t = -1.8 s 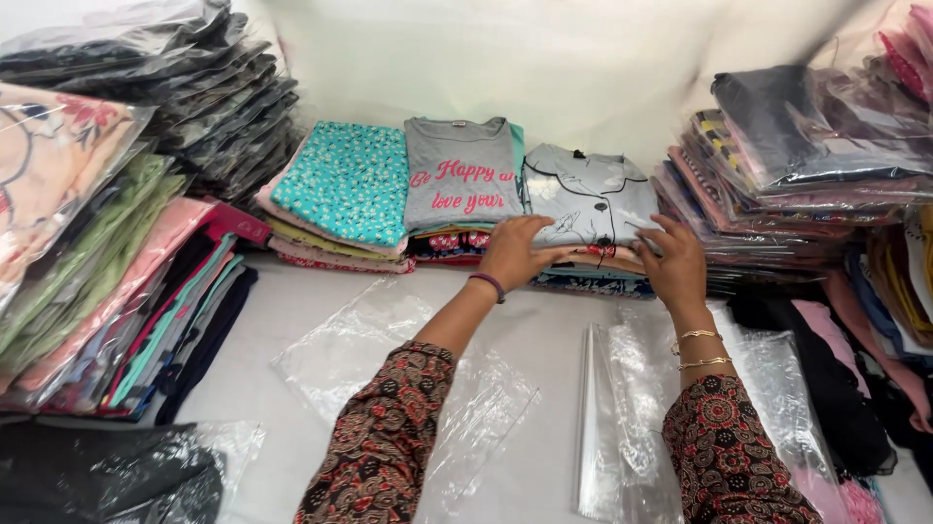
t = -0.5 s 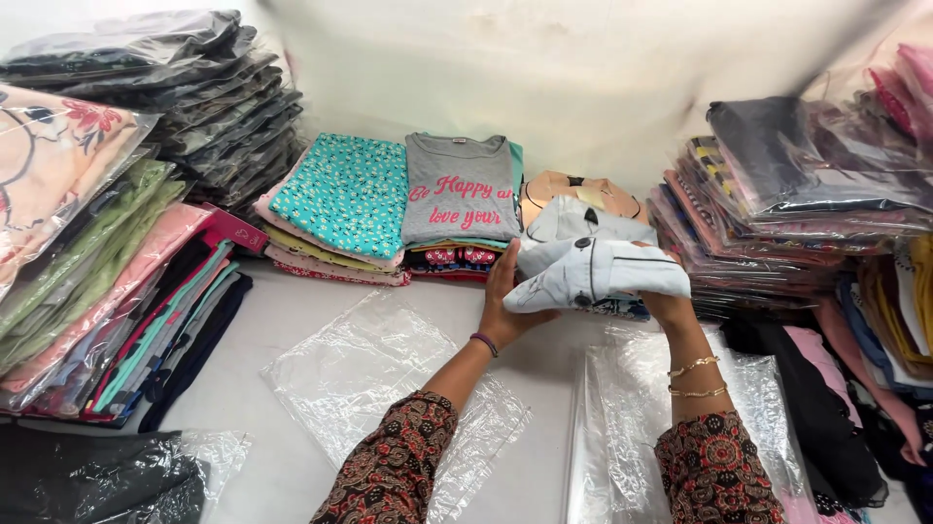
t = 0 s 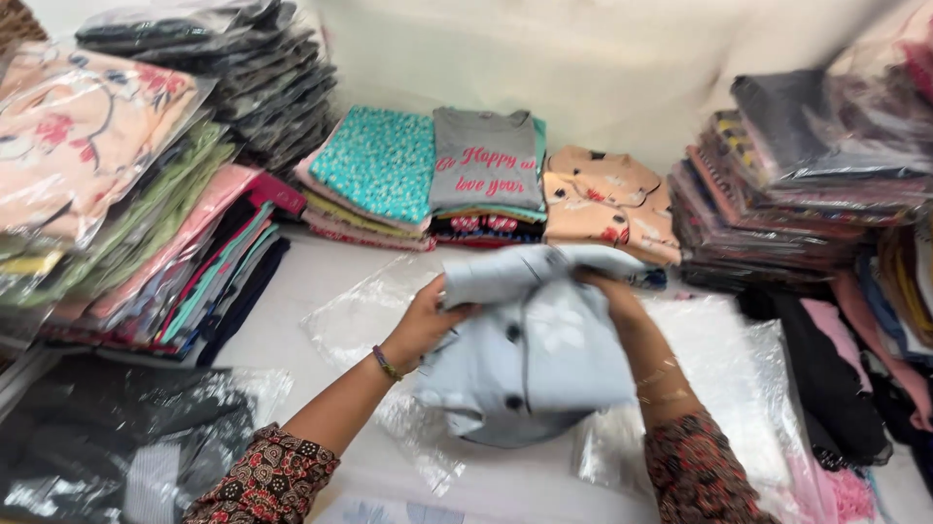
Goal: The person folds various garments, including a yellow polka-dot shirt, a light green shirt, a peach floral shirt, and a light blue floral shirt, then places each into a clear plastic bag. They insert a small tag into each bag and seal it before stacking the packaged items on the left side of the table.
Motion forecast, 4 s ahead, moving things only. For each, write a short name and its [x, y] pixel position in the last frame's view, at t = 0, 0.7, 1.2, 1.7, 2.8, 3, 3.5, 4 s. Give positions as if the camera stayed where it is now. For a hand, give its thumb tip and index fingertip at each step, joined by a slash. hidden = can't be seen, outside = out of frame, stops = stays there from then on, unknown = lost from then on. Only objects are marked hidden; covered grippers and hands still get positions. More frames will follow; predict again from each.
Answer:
light blue floral shirt: [528, 342] [474, 367] [481, 368] [483, 368] [568, 360] [549, 404] [589, 330] [627, 316]
clear plastic bag: [386, 342] [386, 342] [386, 342] [386, 342] [378, 360] [393, 354] [428, 370] [380, 324]
small cream paper tag: hidden hidden hidden hidden hidden hidden [572, 406] [593, 409]
left hand: [476, 310]/[476, 281] [452, 426]/[452, 391] [468, 452]/[473, 432] [441, 422]/[424, 404] [464, 413]/[458, 404] [457, 410]/[457, 401] [456, 357]/[464, 332] [417, 310]/[419, 277]
right hand: [567, 270]/[556, 278] [533, 392]/[515, 355] [562, 393]/[558, 383] [520, 363]/[541, 328] [604, 380]/[589, 361] [590, 424]/[571, 404] [632, 367]/[620, 346] [672, 366]/[658, 336]

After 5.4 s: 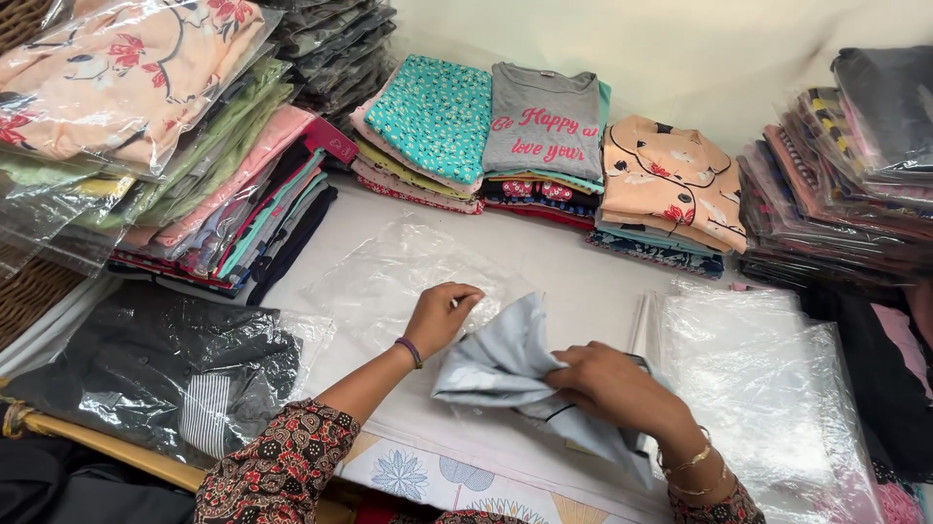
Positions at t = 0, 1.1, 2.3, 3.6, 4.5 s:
light blue floral shirt: [528, 376] [487, 308] [469, 320] [458, 308] [518, 364]
clear plastic bag: [408, 291] [457, 278] [458, 306] [460, 311] [519, 354]
small cream paper tag: hidden [572, 409] [547, 415] hidden [496, 245]
left hand: [478, 298]/[482, 295] [579, 340]/[590, 323] [492, 382]/[492, 352] [436, 410]/[469, 363] [453, 266]/[445, 264]
right hand: [562, 393]/[556, 383] [534, 346]/[534, 333] [492, 341]/[505, 288] [515, 391]/[501, 378] [563, 280]/[556, 288]

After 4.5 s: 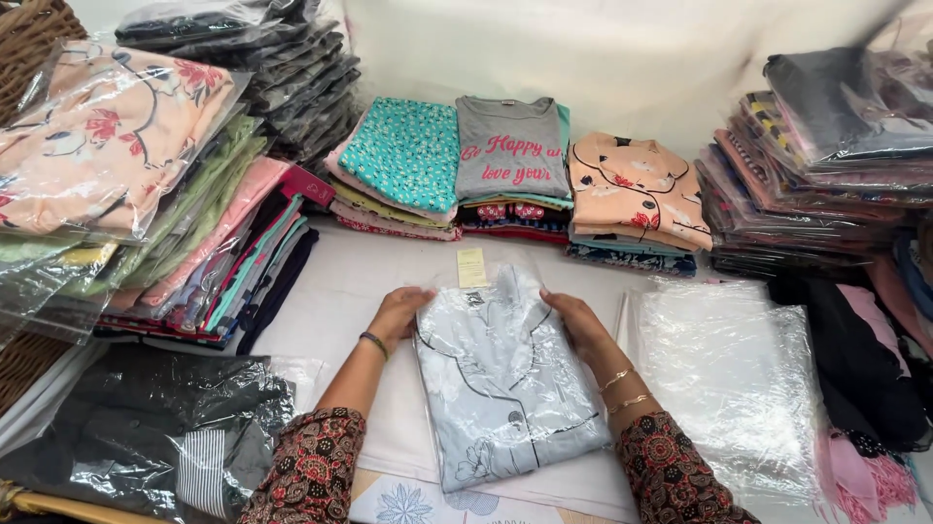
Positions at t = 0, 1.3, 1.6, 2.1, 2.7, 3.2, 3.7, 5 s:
light blue floral shirt: [506, 381] [492, 316] [491, 310] [489, 316] [490, 316] [494, 329] [491, 321] [444, 212]
clear plastic bag: [506, 371] [492, 330] [491, 328] [490, 332] [490, 330] [494, 333] [491, 321] [444, 212]
small cream paper tag: [471, 268] [507, 425] [516, 412] [510, 389] hidden hidden hidden [384, 146]
left hand: [432, 292]/[425, 291] [485, 389]/[495, 364] [493, 370]/[487, 373] [496, 368]/[492, 370] [502, 393]/[497, 382] [440, 425]/[444, 416] [434, 386]/[436, 382] [372, 157]/[384, 146]
right hand: [539, 294]/[534, 303] [535, 468]/[524, 435] [537, 418]/[534, 401] [497, 468]/[503, 400] [506, 453]/[524, 388] [578, 438]/[562, 416] [567, 387]/[565, 380] [604, 356]/[601, 338]

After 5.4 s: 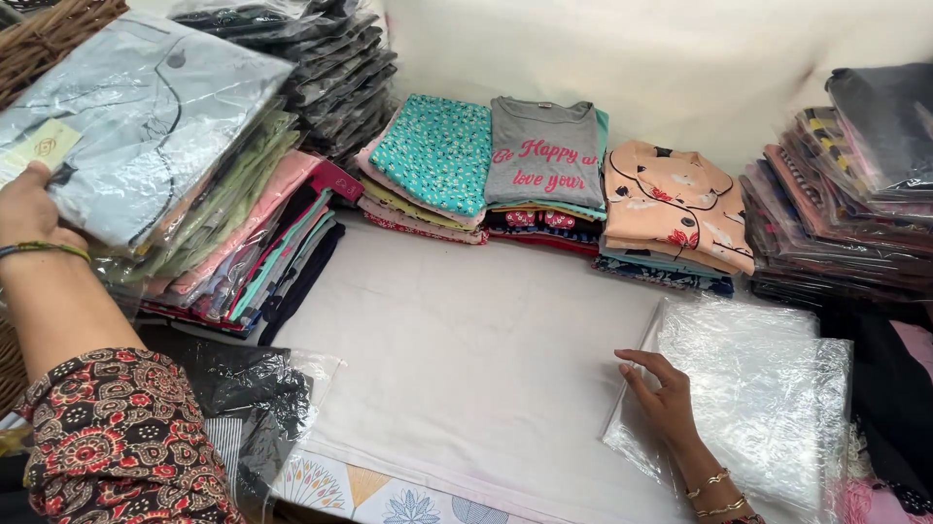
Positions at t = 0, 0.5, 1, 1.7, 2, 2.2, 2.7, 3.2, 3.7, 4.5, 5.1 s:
peach floral shirt: [675, 201] [675, 201] [675, 201] [675, 201] [675, 201] [675, 201] [675, 201] [672, 180] [671, 217] [534, 342] [541, 322]
clear plastic bag: [751, 415] [751, 415] [742, 410] outside [658, 349] [560, 363] [475, 342] [441, 342] stops
small cream paper tag: [41, 150] hidden hidden hidden hidden hidden hidden hidden hidden [29, 130] [29, 130]
small cream paper tag: hidden hidden hidden hidden hidden hidden hidden hidden [654, 156] [508, 432] [505, 430]
right hand: [622, 369]/[618, 354] [614, 377]/[611, 360] [647, 372]/[693, 336] outside [777, 320]/[766, 289] [652, 299]/[636, 278] [723, 257]/[732, 230] [716, 222]/[720, 207] [714, 245]/[707, 225] [572, 313]/[601, 280] [553, 314]/[550, 310]

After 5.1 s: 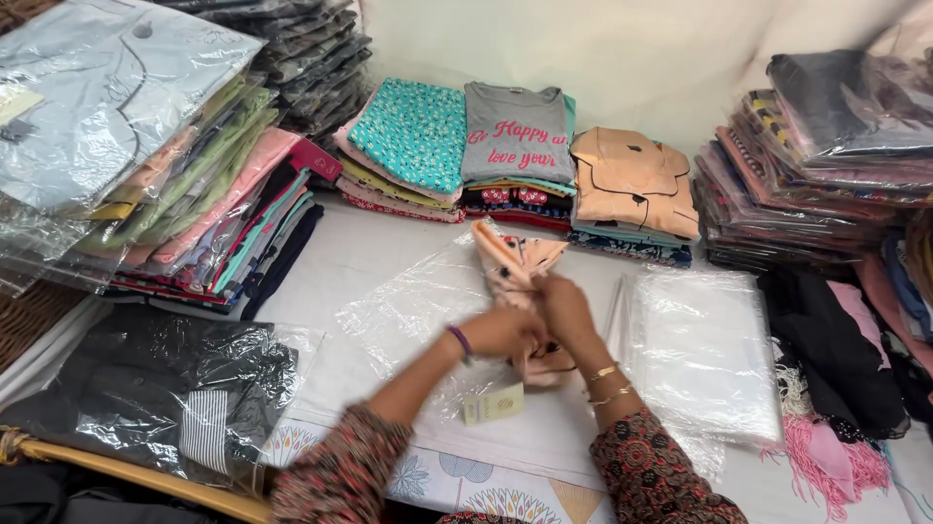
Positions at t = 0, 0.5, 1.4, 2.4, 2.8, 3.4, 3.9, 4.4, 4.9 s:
peach floral shirt: [525, 294] [623, 246] [620, 248] [570, 269] [625, 245] [627, 256] [580, 260] [522, 349] [535, 318]
clear plastic bag: [420, 323] [482, 312] [482, 296] [402, 302] [501, 318] [449, 341] [428, 324] [448, 281] [465, 289]
small cream paper tag: [493, 405] [563, 343] [570, 342] [575, 339] [605, 348] [634, 351] [617, 331] [587, 361] [565, 382]
left hand: [534, 354]/[536, 347] [491, 372]/[495, 348] [480, 332]/[465, 330] [481, 357]/[467, 312] [470, 299]/[463, 274] [412, 325]/[434, 316] [460, 347]/[469, 338] [479, 288]/[477, 285] [532, 292]/[537, 275]
right hand: [534, 292]/[532, 289] [638, 271]/[637, 258] [647, 269]/[645, 255] [613, 305]/[615, 290] [676, 276]/[673, 264] [685, 287]/[680, 273] [628, 310]/[627, 291] [553, 375]/[546, 350] [549, 343]/[544, 330]

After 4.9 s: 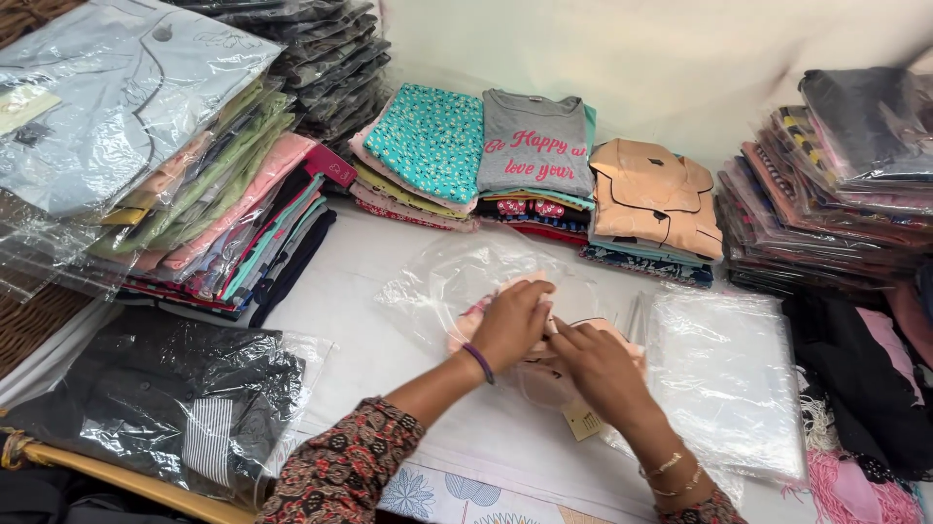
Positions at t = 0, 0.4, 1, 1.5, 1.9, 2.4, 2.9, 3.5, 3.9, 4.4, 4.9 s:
peach floral shirt: [547, 335] [497, 305] [505, 329] [503, 329] [502, 339] [497, 343] [502, 348] [462, 316] [464, 315] stops
clear plastic bag: [474, 298] [468, 290] [488, 318] [496, 328] [497, 335] [494, 341] [498, 344] [466, 319] [471, 322] stops
small cream paper tag: [583, 418] [590, 427] [578, 386] [578, 386] [578, 386] [578, 386] [578, 386] [578, 386] [578, 386] [584, 369] [602, 372]
left hand: [544, 306]/[549, 289] [564, 319]/[568, 300] [531, 304]/[536, 273] [409, 298]/[402, 284] [415, 290]/[402, 274] [415, 291]/[401, 277] [429, 300]/[416, 280] [550, 399]/[536, 330] [492, 425]/[508, 383] [521, 421]/[520, 382] [514, 373]/[523, 366]
right hand: [559, 359]/[555, 345] [542, 332]/[544, 323] [543, 360]/[523, 357] [504, 408]/[480, 382] [515, 380]/[498, 352] [523, 349]/[518, 309] [505, 369]/[501, 325] [498, 393]/[479, 354] [588, 359]/[573, 339] [571, 388]/[585, 365] [578, 408]/[570, 375]

